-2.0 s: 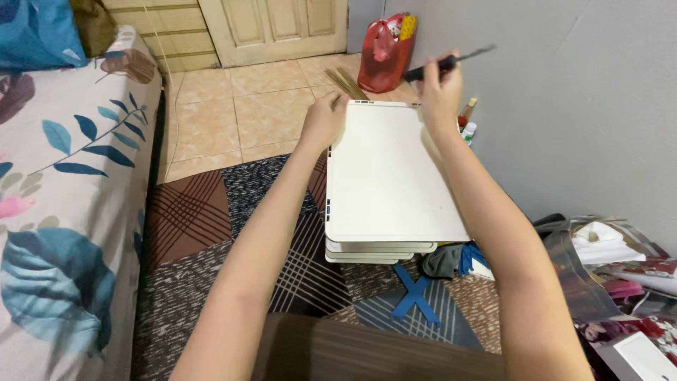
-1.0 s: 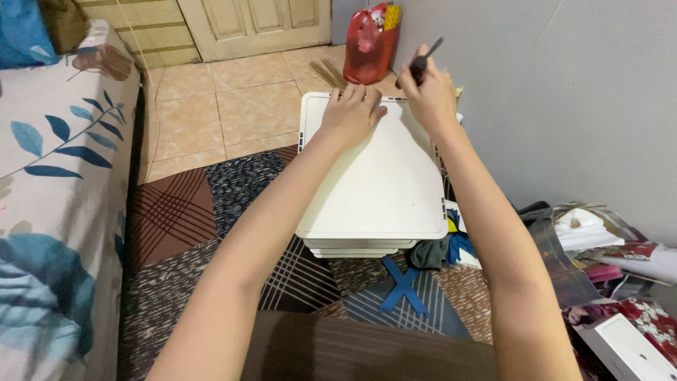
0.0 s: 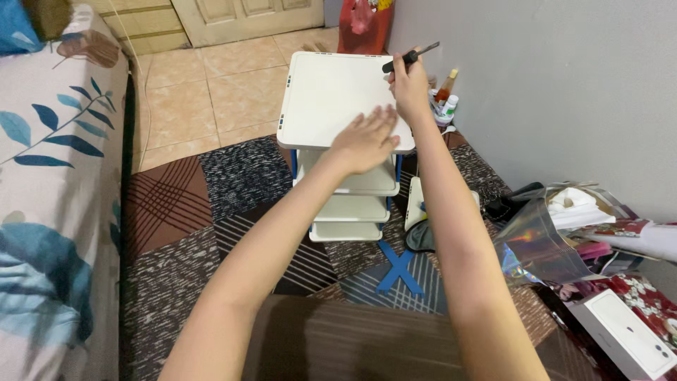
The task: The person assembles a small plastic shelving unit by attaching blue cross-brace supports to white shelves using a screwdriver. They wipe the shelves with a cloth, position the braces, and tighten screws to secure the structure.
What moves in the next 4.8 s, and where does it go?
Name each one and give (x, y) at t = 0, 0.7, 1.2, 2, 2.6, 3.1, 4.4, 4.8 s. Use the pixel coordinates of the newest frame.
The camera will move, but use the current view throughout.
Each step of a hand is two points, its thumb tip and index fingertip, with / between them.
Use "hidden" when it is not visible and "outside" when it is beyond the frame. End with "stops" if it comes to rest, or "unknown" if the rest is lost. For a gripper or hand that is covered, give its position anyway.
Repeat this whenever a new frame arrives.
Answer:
black-handled screwdriver: (408, 58) (409, 243) (407, 255) hidden hidden hidden hidden hidden
yellow and gray cloth: (421, 233) (421, 233) (472, 194) (599, 93) (576, 149) (611, 134) (655, 324) (659, 289)
blue cross brace: (451, 226) (451, 226) (451, 226) (450, 223) (449, 221) (449, 210) (441, 196) (461, 218)
left hand: (398, 137)/(393, 108) (370, 215)/(368, 207) (402, 250)/(401, 242) (459, 186)/(447, 191) (431, 235)/(437, 218) (443, 201)/(447, 196) (433, 205)/(430, 191) (455, 221)/(458, 204)
right hand: (398, 54)/(400, 61) (401, 228)/(417, 237) (412, 245)/(424, 254) (460, 211)/(476, 193) (530, 206)/(523, 202) (522, 201)/(525, 199) (452, 225)/(463, 200) (478, 212)/(499, 188)

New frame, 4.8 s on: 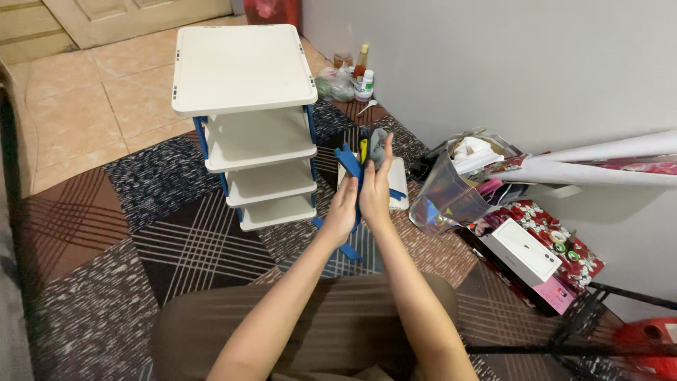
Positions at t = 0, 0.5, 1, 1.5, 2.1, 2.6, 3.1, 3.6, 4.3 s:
yellow and gray cloth: (376, 148) (392, 134) (383, 146) (362, 158) (385, 174) (376, 181) (363, 159) (366, 154) (377, 153)
blue cross brace: (358, 175) (370, 154) (364, 141) (346, 142) (371, 138) (357, 143) (351, 142) (352, 141) (347, 161)
left hand: (353, 178)/(357, 164) (371, 162)/(380, 149) (358, 150)/(372, 135) (331, 152)/(351, 142) (362, 142)/(360, 138) (356, 132)/(362, 126) (342, 139)/(354, 118) (347, 146)/(360, 124) (344, 146)/(354, 138)
right hand: (370, 165)/(386, 141) (384, 153)/(390, 126) (368, 164)/(372, 133) (345, 175)/(347, 145) (400, 156)/(403, 142) (377, 177)/(377, 160) (351, 174)/(349, 150) (353, 168)/(355, 138) (372, 166)/(373, 137)

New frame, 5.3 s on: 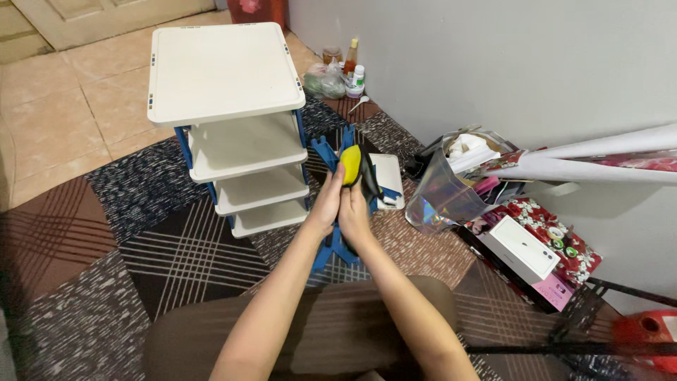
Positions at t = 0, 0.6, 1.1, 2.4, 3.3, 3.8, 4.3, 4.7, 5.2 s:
yellow and gray cloth: (358, 169) (405, 192) (403, 197) (443, 165) (262, 175) (255, 183) (254, 197) (269, 190) (273, 209)
blue cross brace: (341, 169) (334, 224) (325, 232) stops
blue cross brace: (381, 192) (381, 192) (381, 192) (333, 153) (233, 168) (234, 177) (215, 174) (249, 174) (237, 140)
left hand: (336, 165)/(346, 156) (344, 228)/(328, 208) (345, 219)/(333, 198) (336, 165)/(329, 172) (216, 180)/(240, 141) (206, 180)/(240, 161) (186, 186)/(236, 144) (245, 178)/(260, 143) (257, 151)/(229, 130)
right hand: (344, 190)/(353, 167) (422, 182)/(416, 177) (424, 189)/(415, 184) (484, 166)/(471, 149) (244, 209)/(236, 174) (240, 215)/(233, 180) (244, 227)/(246, 187) (265, 194)/(272, 157) (277, 207)/(277, 182)

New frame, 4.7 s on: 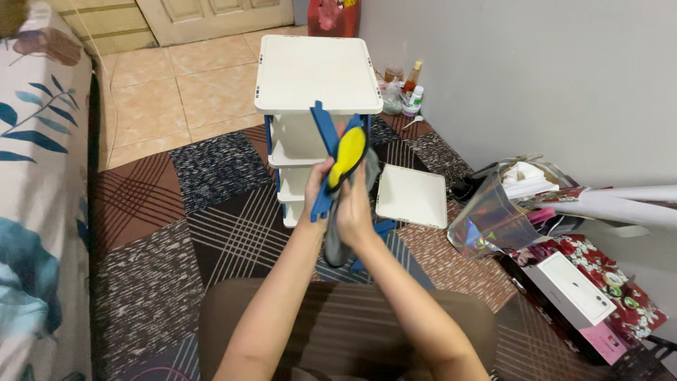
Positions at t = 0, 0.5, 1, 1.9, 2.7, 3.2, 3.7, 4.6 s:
yellow and gray cloth: (348, 175) (348, 193) (403, 198) (359, 184) (364, 160) (376, 182) (368, 152) (385, 178)
blue cross brace: (332, 159) (322, 129) (360, 152) (347, 156) (353, 153) (365, 147) (355, 143) (366, 149)
left hand: (326, 162)/(343, 134) (336, 141)/(314, 120) (351, 137)/(365, 120) (315, 158)/(365, 133) (316, 148)/(359, 130) (350, 146)/(360, 121) (346, 149)/(347, 135) (346, 152)/(363, 145)
right hand: (345, 177)/(356, 146) (352, 192)/(355, 169) (411, 167)/(409, 166) (360, 179)/(364, 159) (362, 165)/(368, 148) (387, 148)/(391, 141) (365, 166)/(364, 142) (371, 185)/(360, 159)

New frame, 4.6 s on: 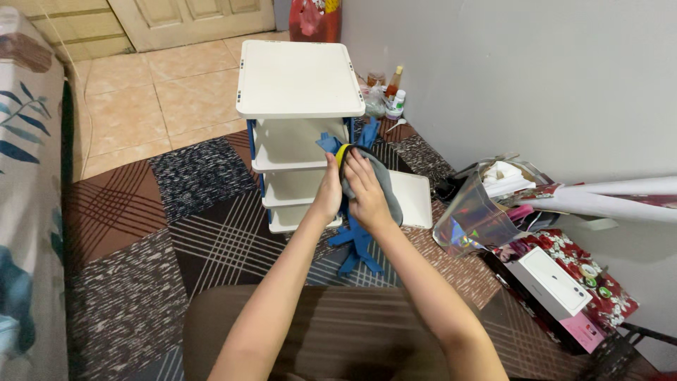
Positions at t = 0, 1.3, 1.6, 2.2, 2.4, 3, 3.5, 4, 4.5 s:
yellow and gray cloth: (370, 182) (385, 173) (356, 199) (397, 210) (340, 185) (371, 219) (401, 184) (366, 190) (433, 276)
blue cross brace: (351, 153) (318, 141) (317, 147) (292, 132) (308, 134) (335, 151) (318, 151) (322, 151) (369, 213)
left hand: (331, 157)/(348, 150) (289, 126)/(317, 126) (283, 127)/(321, 131) (254, 119)/(294, 115) (274, 122)/(304, 118) (328, 144)/(309, 130) (294, 142)/(314, 129) (301, 146)/(316, 131) (369, 210)/(369, 206)
right hand: (357, 189)/(345, 163) (367, 190)/(354, 164) (365, 187)/(355, 168) (398, 172)/(402, 161) (351, 194)/(339, 169) (380, 174)/(382, 177) (428, 154)/(433, 150) (358, 213)/(342, 192) (406, 234)/(410, 230)

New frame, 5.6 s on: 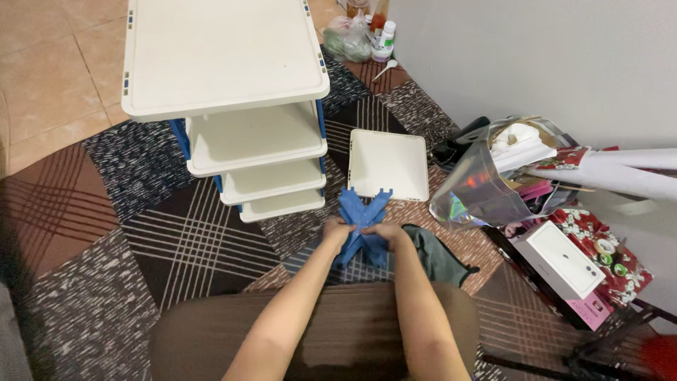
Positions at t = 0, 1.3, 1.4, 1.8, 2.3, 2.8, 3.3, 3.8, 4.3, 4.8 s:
black-handled screwdriver: hidden (273, 21) (264, 23) (258, 28) (265, 44) stops
yellow and gray cloth: (436, 256) (436, 256) (436, 256) (436, 256) (436, 256) (436, 256) (426, 262) (425, 124) (391, 170) (388, 174)
blue cross brace: (362, 239) (189, 56) (191, 47) (205, 48) (204, 56) stops
blue cross brace: (362, 229) (187, 41) (188, 32) (204, 37) (206, 45) stops
blue cross brace: (362, 220) (193, 20) (190, 13) (207, 23) (208, 32) stops
left hand: (358, 222)/(345, 219) (179, 19)/(141, 3) (182, 14)/(125, 2) (190, 18)/(160, 3) (379, 96)/(375, 82) (439, 231)/(435, 221) (408, 247)/(406, 238) (381, 123)/(383, 115) (363, 206)/(369, 189) (364, 199)/(365, 192)
right hand: (359, 229)/(358, 228) (281, 30)/(290, 32) (274, 33)/(285, 33) (267, 33)/(284, 30) (412, 106)/(419, 105) (455, 254)/(459, 241) (448, 265)/(447, 249) (470, 126)/(472, 118) (414, 209)/(413, 196) (402, 206)/(399, 196)

